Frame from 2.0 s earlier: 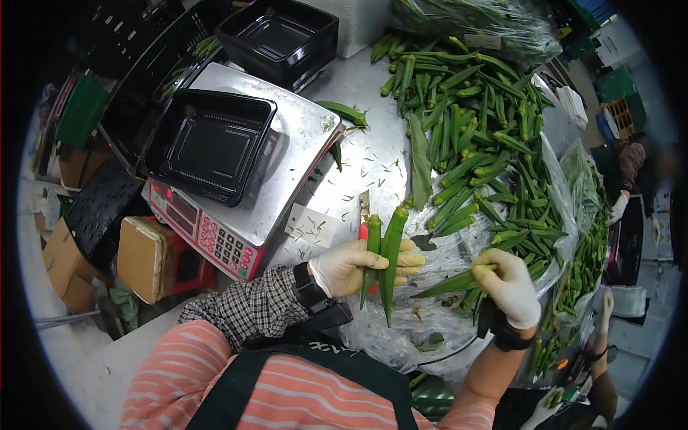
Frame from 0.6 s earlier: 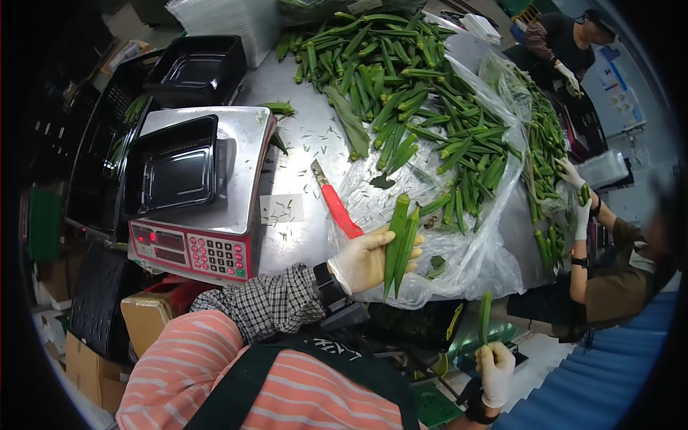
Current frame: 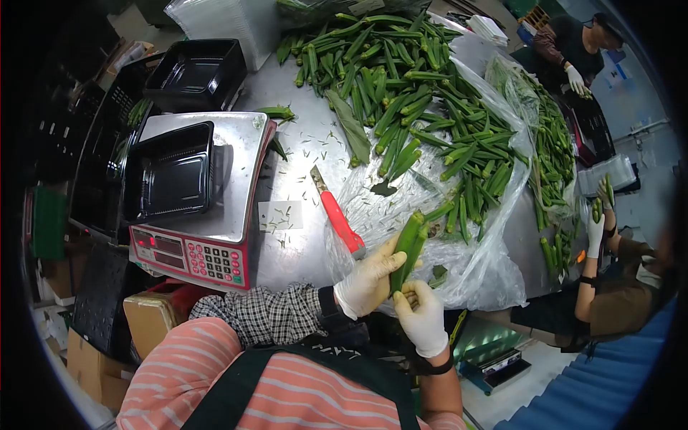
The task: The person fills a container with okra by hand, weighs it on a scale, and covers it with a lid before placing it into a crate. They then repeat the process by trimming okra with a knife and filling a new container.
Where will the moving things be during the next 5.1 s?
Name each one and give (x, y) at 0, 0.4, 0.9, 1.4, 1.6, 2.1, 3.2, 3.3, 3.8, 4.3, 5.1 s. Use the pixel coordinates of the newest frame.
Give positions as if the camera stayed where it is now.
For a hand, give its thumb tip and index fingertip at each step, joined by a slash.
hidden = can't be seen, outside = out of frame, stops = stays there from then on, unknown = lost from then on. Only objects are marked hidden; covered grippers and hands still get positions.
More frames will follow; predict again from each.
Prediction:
bunch of okra: (409, 249) (368, 241) (325, 234) (329, 225) (333, 224) (365, 225) (373, 244) (361, 242) (335, 228) (357, 227) (361, 233)
okra pod: (406, 254) (449, 347) hidden hidden hidden hidden hidden hidden hidden hidden hidden
handful of okra: hidden hidden (408, 110) (405, 143) (422, 160) (390, 220) hidden hidden hidden hidden hidden
left hand: (404, 255)/(417, 231) (377, 220)/(383, 219) (326, 206)/(336, 203) (326, 196)/(337, 194) (332, 194)/(345, 192) (357, 192)/(378, 195) (388, 239)/(389, 223) (370, 231)/(372, 219) (338, 210)/(348, 202) (347, 207)/(369, 202) (353, 217)/(370, 203)
right hand: (395, 296)/(401, 295) (485, 349)/(486, 345) (415, 115)/(402, 92) (407, 142)/(408, 130) (441, 132)/(428, 137) (390, 183)/(379, 191) (362, 196)/(357, 190) (365, 196)/(368, 171) (431, 149)/(428, 136) (363, 263)/(356, 212) (381, 207)/(358, 190)

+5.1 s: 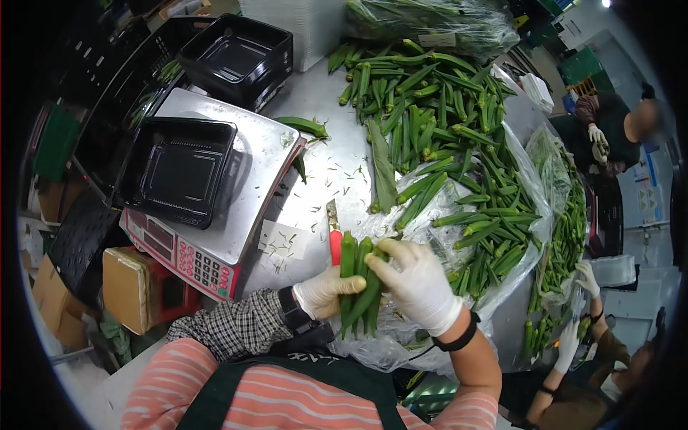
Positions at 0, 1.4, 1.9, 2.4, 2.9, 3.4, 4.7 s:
bunch of okra: (360, 285) (310, 274) (308, 281) (161, 179) (176, 176) stops
okra pod: hidden (415, 124) (434, 156) (189, 145) (147, 130) hidden hidden
left hand: (360, 281)/(381, 264) (298, 277)/(326, 250) (286, 293)/(321, 256) (112, 184)/(128, 163) (84, 236)/(107, 214) (169, 299)/(186, 293) (325, 260)/(341, 257)
right hand: (391, 278)/(374, 257) (406, 140)/(438, 119) (465, 188)/(444, 169) (170, 167)/(186, 131) (145, 146)/(150, 123) (371, 194)/(373, 184) (380, 182)/(396, 175)

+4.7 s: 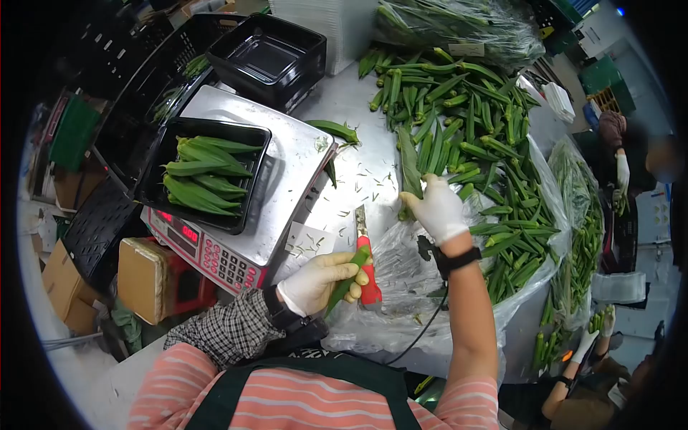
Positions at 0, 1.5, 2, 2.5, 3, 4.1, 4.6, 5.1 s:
bunch of okra: (346, 279) (346, 278) (332, 267) (331, 274) (278, 291) (207, 159) stops
okra pod: hidden hidden hidden hidden (269, 275) (191, 172) (179, 160) (393, 198)
left hand: (356, 266)/(370, 263) (357, 256)/(376, 268) (335, 271)/(341, 251) (309, 259)/(338, 258) (207, 326)/(240, 304) (67, 163)/(84, 143) (83, 162)/(96, 148) (86, 159)/(98, 144)
right hand: (410, 190)/(425, 185) (418, 263)/(403, 272) (425, 162)/(447, 157) (421, 209)/(418, 184) (250, 293)/(227, 266) (235, 177)/(228, 140) (192, 168)/(184, 152) (405, 201)/(415, 188)

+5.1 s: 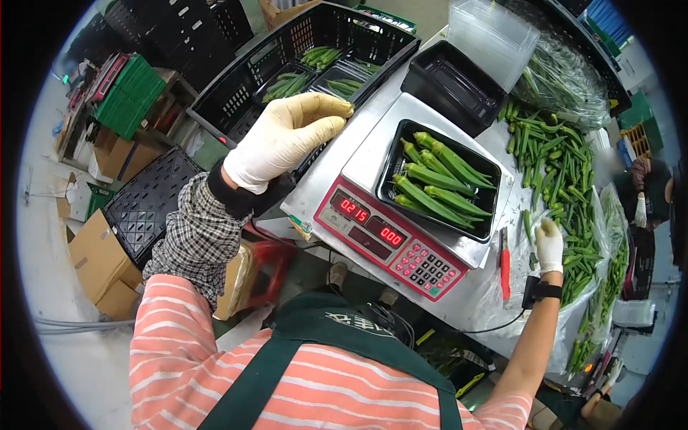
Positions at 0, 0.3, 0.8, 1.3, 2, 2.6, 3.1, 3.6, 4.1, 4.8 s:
clear plastic lid: hidden hidden hidden (488, 20) (494, 20) (493, 17) outside (456, 167) (446, 179) (397, 153)
left hand: (339, 124)/(350, 112) (356, 144)/(365, 129) (362, 153)/(372, 134) (286, 171)/(292, 162) (297, 166)/(303, 161) (294, 170)/(301, 165) (300, 157)/(305, 148) (406, 156)/(402, 130) (401, 180)/(392, 153) (316, 127)/(332, 110)
right hand: (538, 228)/(542, 219) (495, 219)/(505, 183) (535, 160)/(540, 137) (512, 41)/(511, 42) (511, 43)/(512, 47) (512, 36)/(511, 35) (521, 8)/(530, 13) (516, 140)/(513, 141) (486, 148)/(489, 154) (470, 160)/(467, 152)

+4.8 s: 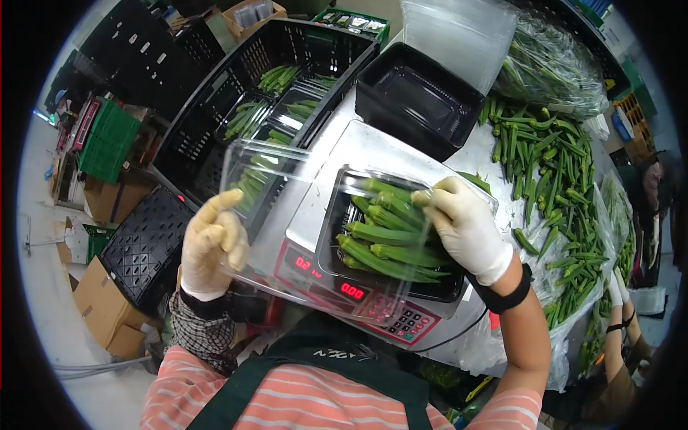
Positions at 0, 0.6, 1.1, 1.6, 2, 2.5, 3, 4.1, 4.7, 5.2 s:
black plastic tray: (392, 234) (392, 234) (392, 234) (392, 234) (394, 233) (395, 226) (397, 223) (172, 130) (197, 153) (190, 152)
clear plastic lid: (323, 228) (372, 224) (404, 235) (399, 225) (398, 227) (400, 222) (402, 218) (179, 126) (199, 153) (191, 152)
bunch of okra: (392, 234) (392, 234) (392, 234) (392, 234) (392, 238) (392, 232) (390, 230) (153, 145) (186, 156) (179, 156)
bunch of okra: (396, 224) (396, 224) (396, 224) (396, 224) (396, 226) (397, 220) (396, 218) (157, 135) (190, 154) (184, 153)
left hand: (216, 229)/(241, 190) (273, 224)/(295, 187) (343, 244)/(342, 208) (323, 235)/(314, 207) (324, 228)/(328, 194) (337, 159)/(339, 172) (328, 178)/(325, 200) (127, 145)/(135, 146) (175, 163)/(165, 155) (160, 149)/(152, 147)
right hand: (427, 211)/(423, 202) (533, 230)/(524, 231) (483, 237)/(495, 212) (462, 230)/(481, 209) (462, 224)/(478, 193) (457, 220)/(469, 191) (469, 224)/(482, 194) (407, 268)/(417, 225) (422, 322)/(430, 299) (432, 142)/(439, 126)

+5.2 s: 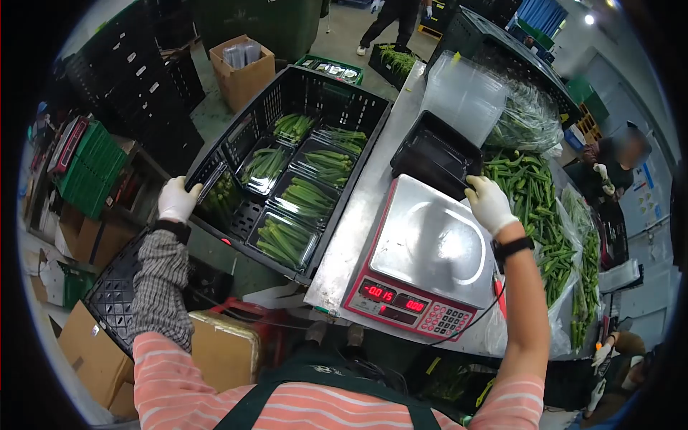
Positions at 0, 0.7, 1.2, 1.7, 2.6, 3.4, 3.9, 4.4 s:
black plastic tray: (439, 153) (425, 240) (434, 247) stops
bunch of okra: (220, 196) (300, 239) hidden hidden hidden hidden hidden hidden
bunch of okra: hidden hidden (536, 253) (542, 252) (515, 273) (515, 273) (523, 284) (527, 292)
left hand: (198, 186)/(184, 181) (364, 364)/(375, 351) (525, 344)/(524, 342) (538, 303)/(537, 305) (525, 275)/(524, 269) (527, 273)/(522, 266) (534, 280)/(530, 275) (538, 288)/(534, 283)
right hand: (470, 190)/(471, 179) (445, 296)/(457, 276) (534, 272)/(532, 274) (546, 261)/(539, 262) (550, 222)/(549, 214) (538, 224)/(537, 220) (564, 262)/(563, 260) (563, 260)/(563, 256)

